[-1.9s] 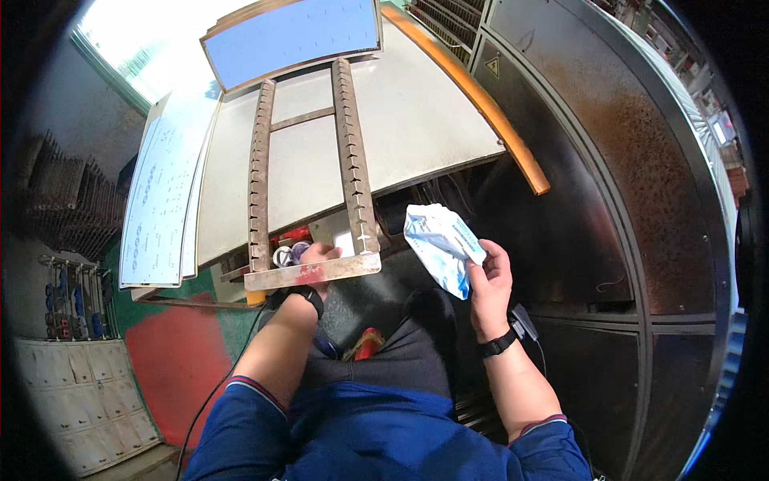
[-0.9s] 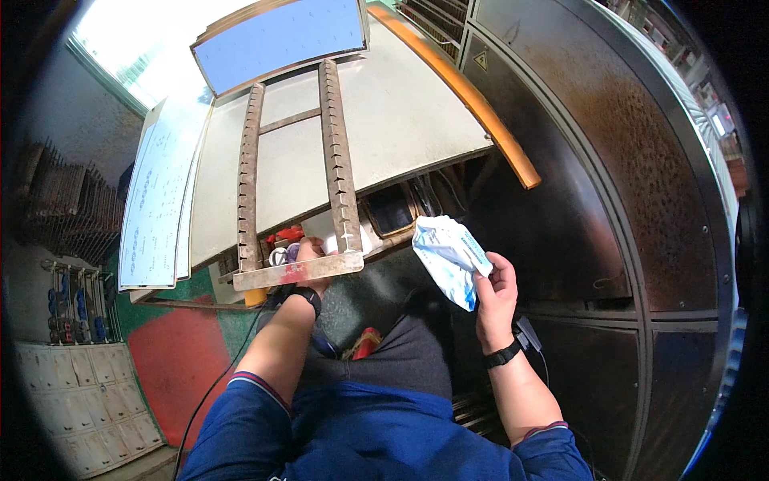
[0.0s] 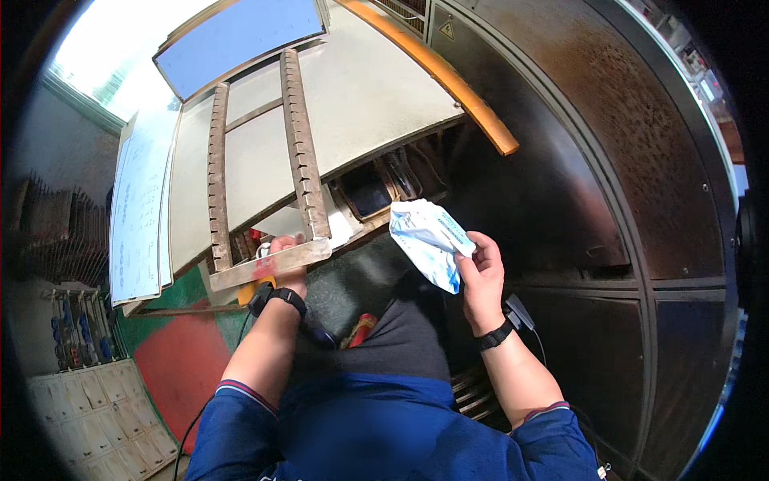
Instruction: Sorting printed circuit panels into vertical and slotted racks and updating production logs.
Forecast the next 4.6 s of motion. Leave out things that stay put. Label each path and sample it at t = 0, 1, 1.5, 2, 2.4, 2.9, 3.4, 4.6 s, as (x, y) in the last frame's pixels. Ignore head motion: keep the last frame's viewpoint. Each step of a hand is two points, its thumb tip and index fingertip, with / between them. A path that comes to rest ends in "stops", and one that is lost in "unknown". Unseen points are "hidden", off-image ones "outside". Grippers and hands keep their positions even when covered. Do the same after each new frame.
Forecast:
blue and white plastic bag: (429, 240) (369, 189) (378, 186) stops
left hand: (298, 233)/(293, 242) (275, 266)/(275, 260) (281, 242)/(288, 237) (282, 242)/(289, 236) (291, 243)/(291, 247) (265, 255)/(268, 255) (261, 264)/(270, 261) (281, 259)/(287, 253)
right hand: (456, 257)/(466, 236) (389, 204)/(399, 172) (345, 252)/(347, 231) (344, 257)/(346, 237) (338, 263)/(335, 246) (331, 244)/(332, 260) (342, 237)/(336, 253) (342, 246)/(339, 254)

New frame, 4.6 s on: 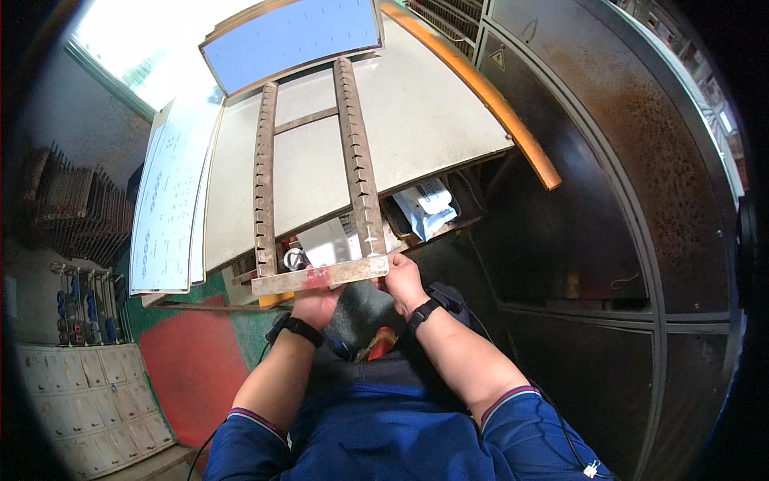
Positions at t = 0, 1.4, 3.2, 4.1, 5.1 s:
blue and white plastic bag: (427, 208) (427, 208) (407, 207) (346, 238) (346, 238)
handwritten log sheet: (364, 236) (414, 239) (423, 111) stops
folded blank white paper: (324, 247) (315, 262) (308, 269) (312, 261) (304, 271)
left hand: (315, 264)/(321, 259) (317, 292)/(316, 277) (315, 305)/(313, 283) (297, 279)/(302, 276) (300, 288)/(289, 273)
right hand: (378, 258)/(374, 265) (449, 263)/(447, 257) (406, 203)/(418, 178) (436, 201)/(436, 189) (436, 178)/(436, 167)

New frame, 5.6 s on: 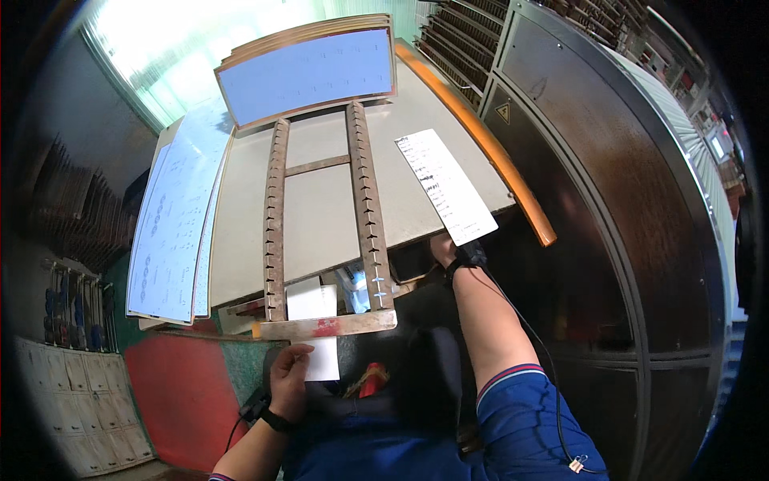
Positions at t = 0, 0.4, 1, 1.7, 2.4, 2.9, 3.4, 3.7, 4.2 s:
folded blank white paper: (314, 337) (315, 344) (353, 374) (371, 387) (353, 385) (355, 385) (360, 383) (361, 386) (409, 374)
pen: hidden hidden (382, 422) (533, 233) (474, 183) (477, 182) (473, 182) (503, 209) (451, 382)
left hand: (304, 359)/(308, 351) (307, 368)/(314, 364) (329, 412)/(336, 410) (341, 410)/(343, 415) (324, 402)/(333, 411) (327, 400)/(335, 408) (333, 395)/(341, 405) (339, 395)/(344, 405) (369, 383)/(382, 396)
right hand: (436, 234)/(438, 230) (428, 236)/(429, 225) (360, 418)/(346, 428) (522, 223)/(506, 223) (455, 180)/(463, 185) (458, 179)/(466, 185) (458, 176)/(465, 182) (482, 203)/(485, 207) (437, 384)/(442, 377)

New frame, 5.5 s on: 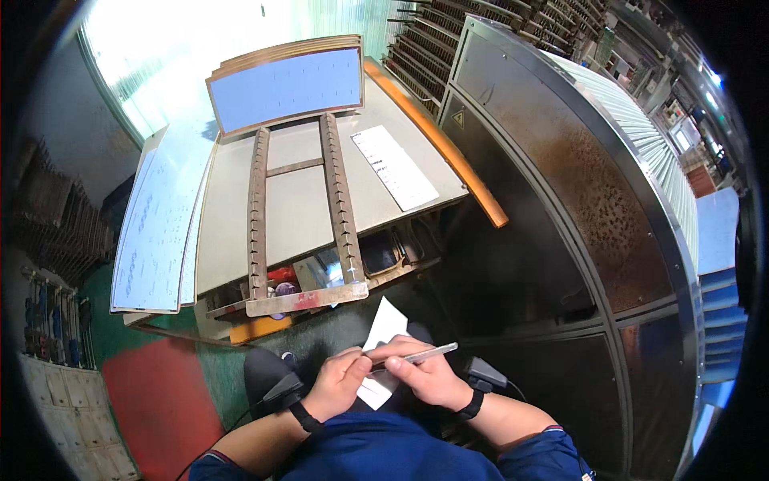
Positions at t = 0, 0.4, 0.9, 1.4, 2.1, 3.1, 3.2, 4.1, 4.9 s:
folded blank white paper: (383, 338) (363, 369) (366, 361) (418, 339) (376, 332) (386, 360) (363, 319) (297, 194) (422, 134)
folded paper with writing: hidden hidden hidden hidden (402, 340) (477, 212) (450, 161) (381, 103) (381, 103)
pen: (412, 358) (429, 264) hidden hidden hidden hidden hidden hidden hidden
long orange strip: (443, 142) (443, 142) (443, 142) (443, 142) (443, 142) (443, 142) (443, 142) (404, 106) (431, 141)
left hand: (365, 359)/(370, 369) (352, 388)/(349, 391) (359, 401)/(355, 397) (397, 395)/(402, 385) (376, 351)/(366, 332) (354, 375)/(353, 351) (329, 333)/(327, 286) (275, 208)/(286, 197) (417, 148)/(413, 133)
right hand: (389, 362)/(373, 359) (421, 278)/(424, 284) (402, 241)/(407, 232) (424, 354)/(416, 344) (416, 368)/(403, 371) (497, 221)/(486, 205) (473, 167)/(467, 148) (403, 113)/(409, 103) (480, 216)/(480, 186)

